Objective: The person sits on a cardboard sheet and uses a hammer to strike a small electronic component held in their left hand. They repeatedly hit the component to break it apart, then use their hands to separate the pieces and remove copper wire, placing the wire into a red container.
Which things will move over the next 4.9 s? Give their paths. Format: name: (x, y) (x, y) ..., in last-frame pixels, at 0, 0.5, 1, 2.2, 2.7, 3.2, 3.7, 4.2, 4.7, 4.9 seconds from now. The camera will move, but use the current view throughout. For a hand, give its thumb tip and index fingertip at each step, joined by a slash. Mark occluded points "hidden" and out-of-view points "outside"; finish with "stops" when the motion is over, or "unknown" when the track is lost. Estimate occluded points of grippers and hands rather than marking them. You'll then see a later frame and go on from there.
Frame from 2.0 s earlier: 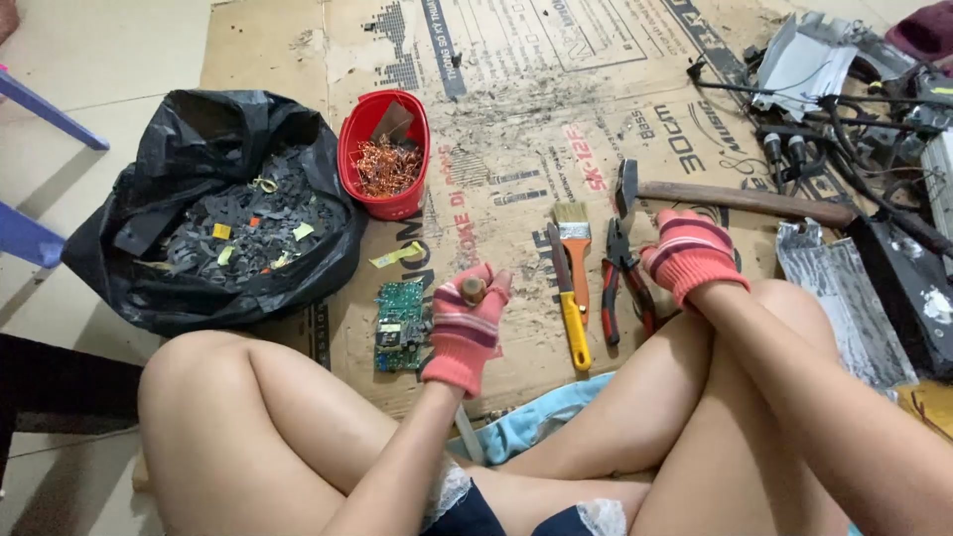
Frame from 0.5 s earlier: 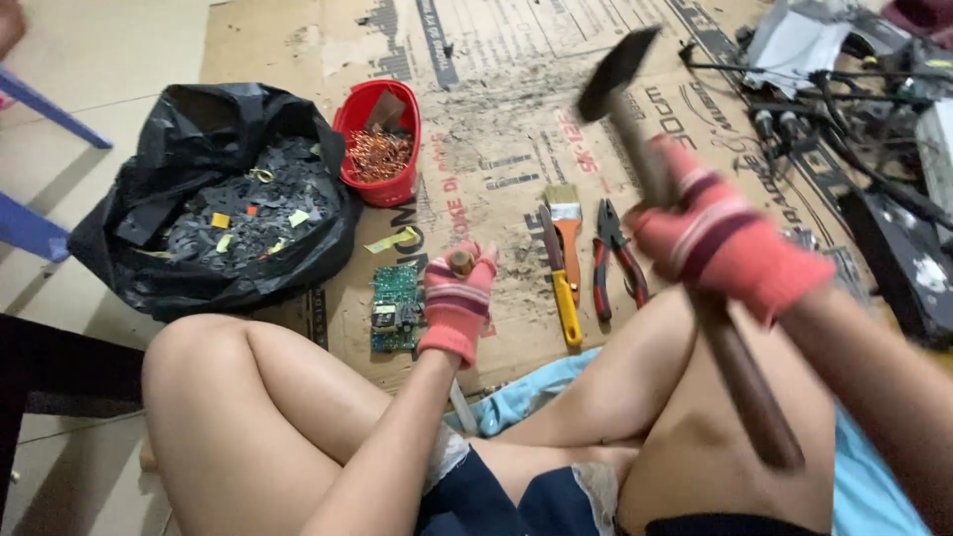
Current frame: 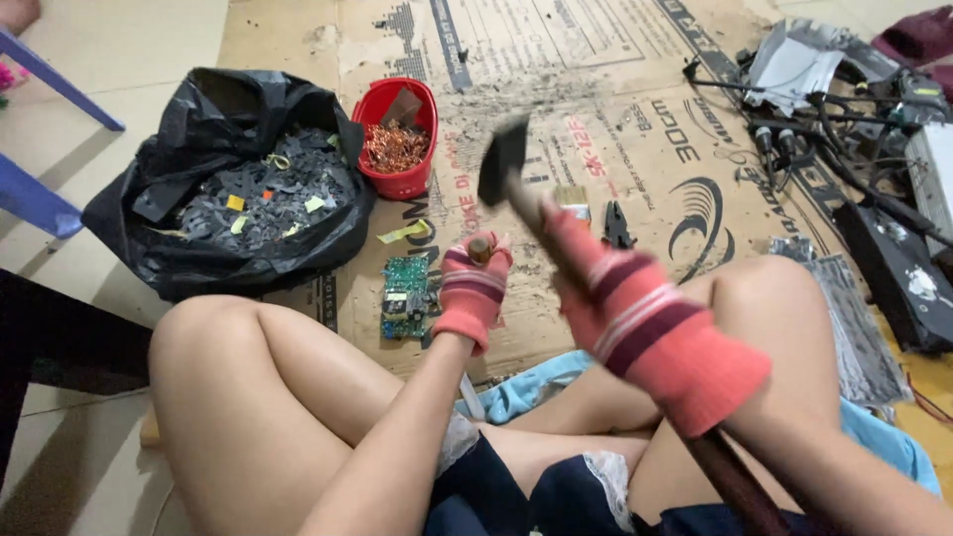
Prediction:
wooden-handled hammer: (622, 325) (618, 355) (619, 362) (655, 286) (661, 312) (636, 310) (661, 330) (662, 349) (676, 351) (680, 313)
wooden-handled screwdriver: (479, 258) (478, 264) (477, 265) (448, 257) (477, 259) (488, 258) (478, 259) (492, 264) (457, 253) (420, 247)
left hand: (510, 245)/(505, 248) (497, 247)/(497, 253) (504, 244)/(500, 252) (452, 212)/(441, 229) (503, 234)/(496, 248) (506, 252)/(501, 240) (495, 242)/(489, 244) (509, 245)/(501, 263) (457, 211)/(456, 229) (424, 208)/(427, 224)
right hand: (571, 276)/(539, 190) (558, 315)/(520, 229) (571, 322)/(517, 244) (622, 262)/(614, 232) (608, 257)/(594, 215) (573, 276)/(542, 190) (610, 299)/(587, 237) (591, 293)/(589, 254) (610, 297)/(602, 254) (620, 276)/(610, 235)

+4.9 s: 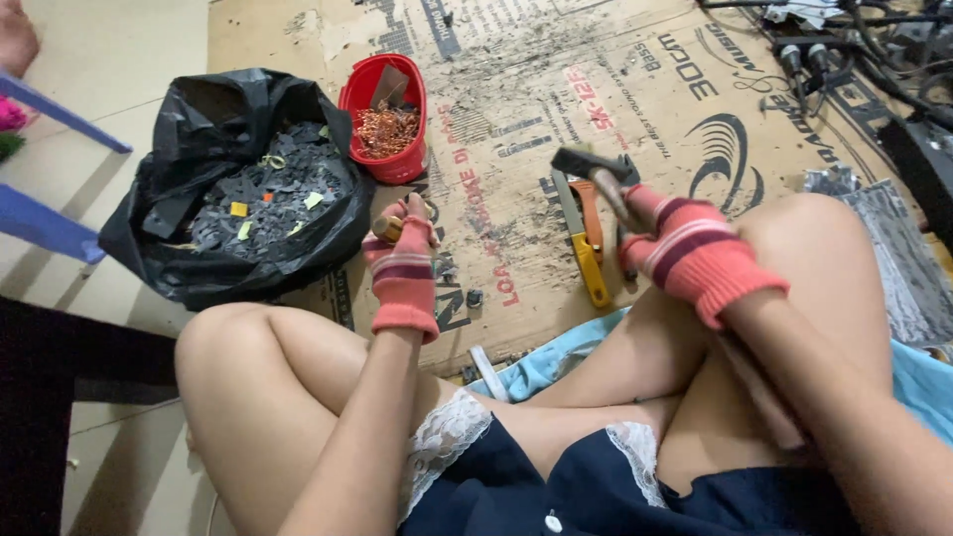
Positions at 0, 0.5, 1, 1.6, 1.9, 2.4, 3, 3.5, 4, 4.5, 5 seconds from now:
wooden-handled hammer: (686, 286) (665, 285) (658, 286) (640, 303) stops
wooden-handled screwdriver: (398, 238) (424, 227) (475, 235) (469, 252) stops
small black electronic component: (479, 294) (479, 294) (479, 294) (479, 294) hidden hidden hidden hidden (481, 297) (496, 297) (510, 292)
left hand: (414, 192)/(420, 208) (455, 193)/(447, 208) (489, 274)/(485, 254) (674, 204)/(676, 191) (756, 195)/(761, 187) (791, 150)/(807, 145) (479, 274)/(479, 262) (449, 260)/(443, 253) (489, 257)/(484, 260) (517, 274)/(509, 255) (522, 274)/(513, 263)
right hand: (627, 245)/(616, 200) (626, 245)/(628, 208) (596, 246)/(591, 225) unknown

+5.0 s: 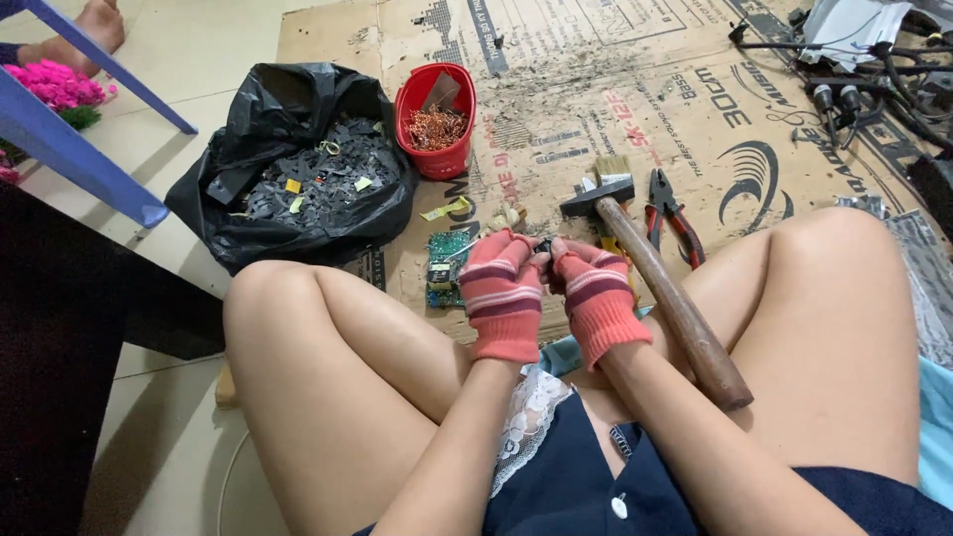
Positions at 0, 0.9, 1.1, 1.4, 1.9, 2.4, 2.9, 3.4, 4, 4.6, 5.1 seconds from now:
wooden-handled hammer: (664, 290) (664, 290) (664, 290) (654, 289) (641, 288) (639, 290) (659, 314) (649, 324) (633, 317) (631, 303) (640, 316)
wooden-handled screwdriver: (499, 225) (499, 233) (504, 233) (491, 198) (491, 217) (507, 223) (488, 211) (520, 258) (472, 231) (501, 215) (489, 194)
small black electronic component: (543, 247) (537, 260) (539, 253) (539, 253) (539, 253) (539, 253) (539, 253) (536, 281) (551, 209) stops
left hand: (548, 254)/(540, 243) (508, 231)/(499, 216) (510, 218)/(506, 204) (505, 187)/(501, 175) (500, 182)/(494, 194) (534, 187)/(531, 193) (518, 191)/(513, 197) (554, 262)/(535, 257) (464, 217)/(490, 193) (513, 185)/(517, 208) (515, 174)/(506, 177)
right hand: (555, 241)/(550, 245) (545, 271)/(537, 264) (555, 259)/(552, 252) (596, 250)/(627, 211) (609, 248)/(641, 225) (617, 240)/(625, 244) (617, 256)/(627, 228) (618, 264)/(634, 255) (608, 260)/(610, 257) (595, 256)/(598, 251) (616, 257)/(610, 245)

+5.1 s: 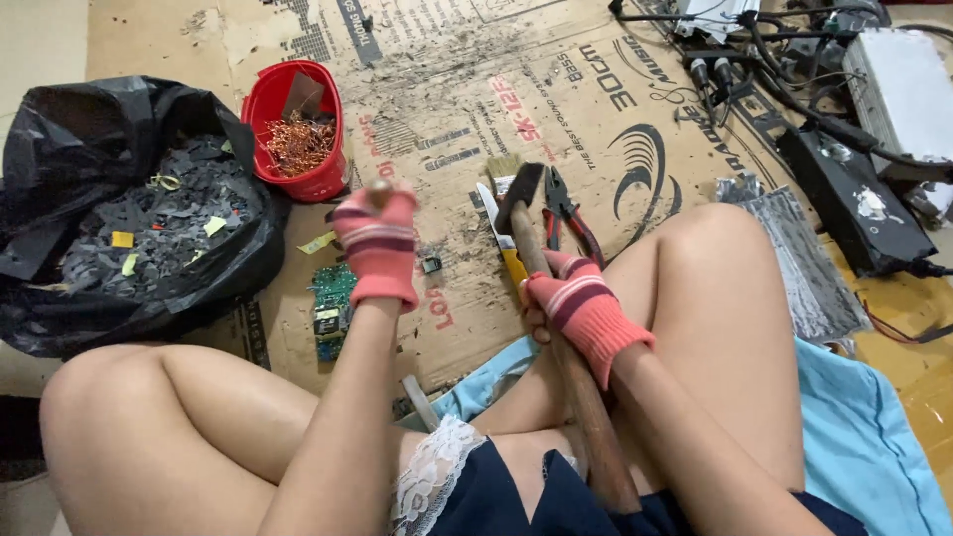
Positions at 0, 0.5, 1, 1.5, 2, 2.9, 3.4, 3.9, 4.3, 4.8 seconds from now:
wooden-handled hammer: (563, 342) (565, 338) (564, 337) (556, 338) (556, 337) (554, 338) (560, 335) (576, 320) (584, 319) (565, 317)
wooden-handled screwdriver: (383, 216) (405, 277) (366, 251) (374, 243) (376, 245) (396, 253) (416, 255) (410, 251) (412, 251) (418, 251)
left hand: (410, 190)/(400, 196) (431, 285)/(425, 269) (406, 238)/(391, 236) (368, 209)/(381, 236) (399, 221)/(371, 239) (432, 234)/(421, 232) (446, 239)/(440, 245) (436, 233)/(429, 226) (438, 235)/(431, 231) (441, 239)/(437, 246)
right hand: (533, 279)/(526, 260) (537, 278)/(523, 268) (537, 275)/(526, 261) (528, 274)/(517, 266) (530, 274)/(519, 264) (530, 274)/(516, 267) (520, 268)/(508, 262) (512, 276)/(474, 173) (507, 263)/(468, 153) (500, 275)/(460, 164)

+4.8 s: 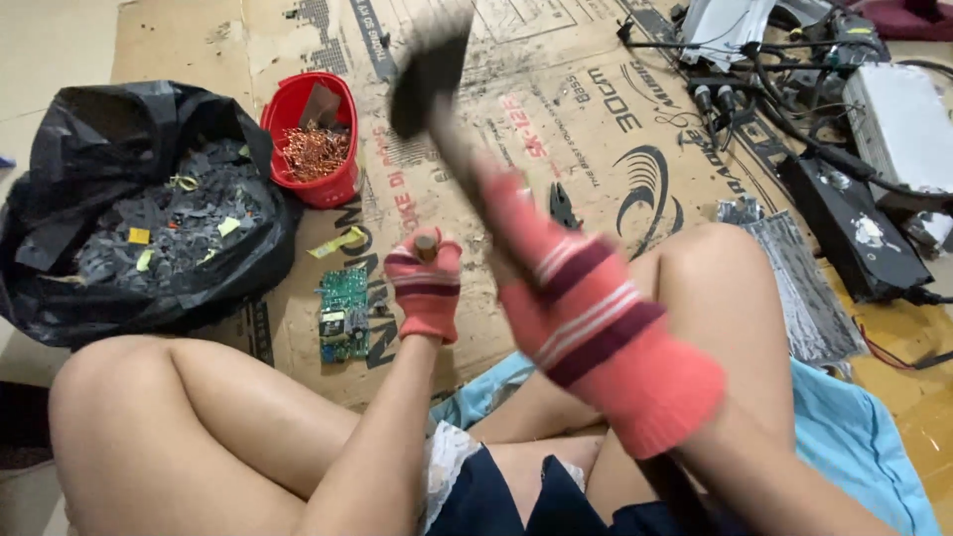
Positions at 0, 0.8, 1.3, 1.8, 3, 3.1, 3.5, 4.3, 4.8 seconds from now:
wooden-handled hammer: (563, 313) (613, 318) (582, 329) (574, 319) stops
wooden-handled screwdriver: (427, 256) (382, 270) (374, 267) (404, 269) (363, 283) stops
small black electronic component: (460, 279) (460, 279) (460, 279) hidden (390, 290) (387, 288) (370, 289) (351, 296) hidden
left hand: (450, 246)/(446, 252) (382, 225)/(372, 251) (411, 259)/(375, 239) (436, 284)/(417, 251) (446, 281)/(456, 288) (445, 286)/(456, 292) (441, 282)/(456, 291) (434, 287)/(439, 299) (451, 295)/(453, 299)
right hand: (505, 273)/(473, 168) (548, 250)/(527, 176) (514, 274)/(496, 247) (461, 299)/(452, 278) (455, 300)/(444, 289) (455, 297)/(445, 289) (442, 289)/(443, 285) (430, 287)/(442, 304) (449, 277)/(462, 300)

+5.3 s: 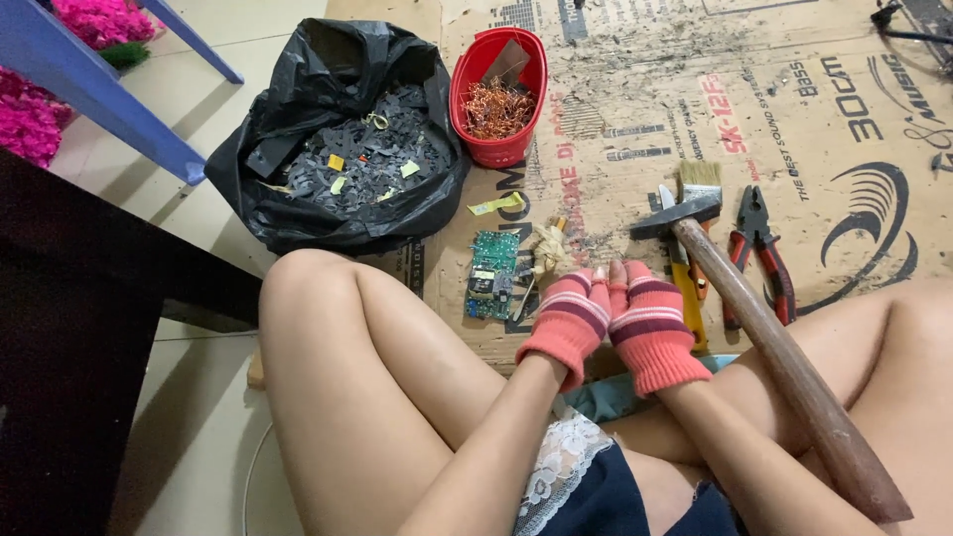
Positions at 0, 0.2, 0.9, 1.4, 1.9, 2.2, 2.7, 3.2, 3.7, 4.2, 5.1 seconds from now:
wooden-handled screwdriver: (548, 255) (548, 255) (548, 255) (548, 255) (548, 255) (544, 253) (644, 255) (661, 243) (618, 220) (626, 212) (625, 209)
small black electronic component: hidden hidden (616, 283) (571, 266) (476, 272) (506, 279) (558, 275) (578, 273) (571, 274) (578, 272) hidden
left hand: (611, 276)/(604, 277) (613, 275)/(607, 274) (605, 279)/(594, 263) (561, 266)/(555, 255) (480, 271)/(484, 261) (502, 273)/(502, 265) (561, 276)/(561, 260) (583, 292)/(585, 265) (584, 299)/(584, 271) (590, 301)/(584, 267) (574, 209)/(589, 211)
right hand: (609, 264)/(618, 286) (617, 253)/(617, 278) (631, 256)/(612, 276) (580, 255)/(583, 260) (588, 263)/(591, 253) (548, 240)/(580, 260) (619, 268)/(634, 242) (626, 244)/(645, 235) (606, 227)/(609, 211) (604, 215)/(602, 208) (608, 230)/(597, 230)

